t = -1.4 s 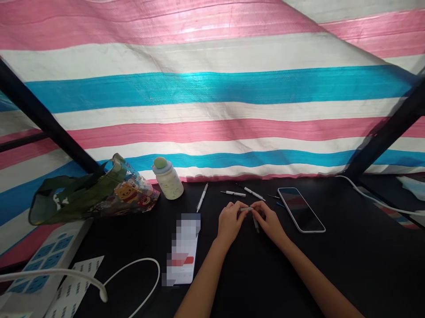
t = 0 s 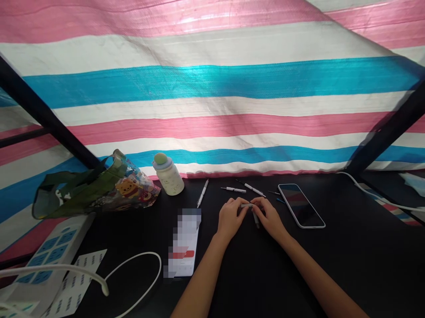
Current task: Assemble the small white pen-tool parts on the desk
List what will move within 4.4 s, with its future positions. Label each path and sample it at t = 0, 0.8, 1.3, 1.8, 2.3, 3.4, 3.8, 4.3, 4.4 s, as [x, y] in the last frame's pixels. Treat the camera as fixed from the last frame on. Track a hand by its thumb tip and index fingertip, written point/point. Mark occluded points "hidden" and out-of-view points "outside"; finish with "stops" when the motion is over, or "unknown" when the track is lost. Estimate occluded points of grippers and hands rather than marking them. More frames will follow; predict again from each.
right hand: [254, 206]/[251, 203] [254, 207]/[252, 206] [256, 205]/[251, 208] [256, 207]/[253, 205] [258, 205]/[256, 214] [256, 207]/[255, 206] [257, 206]/[260, 216] [258, 206]/[255, 206] [256, 208]/[254, 212]

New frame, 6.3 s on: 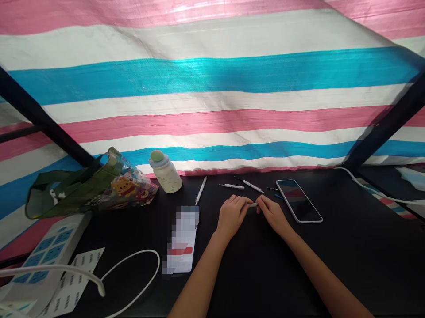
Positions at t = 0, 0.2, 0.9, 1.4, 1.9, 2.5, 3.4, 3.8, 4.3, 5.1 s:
small white pen part with grey end: [252, 205] [252, 206] [250, 204] [250, 204] [247, 204] [244, 202] [248, 200] stops
left hand: [248, 205]/[252, 205] [248, 204]/[252, 205] [244, 202]/[248, 204] [244, 201]/[248, 204] [242, 199]/[245, 202] [240, 198]/[243, 202] [245, 201]/[250, 199] stops
right hand: [258, 200]/[258, 209] [256, 201]/[259, 213] [257, 200]/[256, 210] [256, 202]/[254, 209] [253, 205]/[251, 205] [256, 203]/[253, 200] [256, 202]/[253, 200] stops

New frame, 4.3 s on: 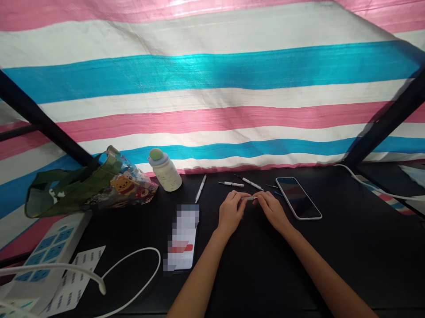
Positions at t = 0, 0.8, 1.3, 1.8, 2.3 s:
left hand: [246, 200]/[251, 197] [247, 200]/[251, 198] [250, 203]/[253, 200] [251, 205]/[251, 203] [250, 206]/[251, 206]

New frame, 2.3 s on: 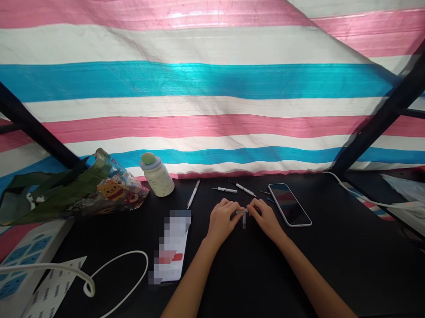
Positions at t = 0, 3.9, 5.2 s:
small white pen part with grey end: [244, 220] [244, 220] [241, 201]
left hand: [243, 213]/[243, 212] [218, 227]/[227, 222] [238, 200]/[237, 199]
right hand: [247, 206]/[250, 214] [263, 196]/[255, 196] [243, 195]/[243, 195]

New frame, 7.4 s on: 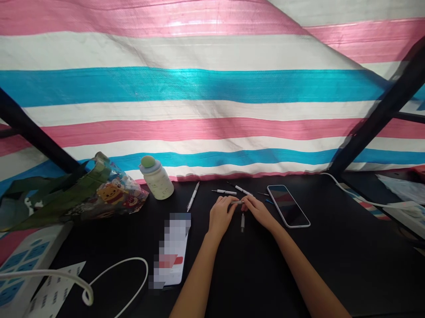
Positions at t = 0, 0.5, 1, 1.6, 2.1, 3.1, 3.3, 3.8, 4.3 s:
right hand: [244, 200]/[241, 205] [242, 205]/[243, 204] [244, 201]/[244, 212] stops

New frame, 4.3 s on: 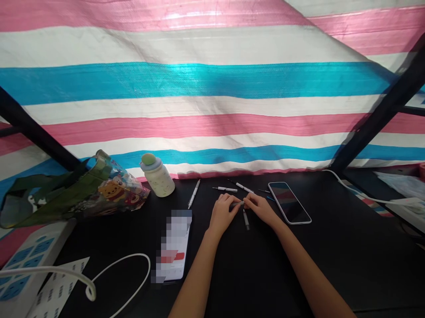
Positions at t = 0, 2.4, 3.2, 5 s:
small white pen part with grey end: [240, 203] [242, 217] stops

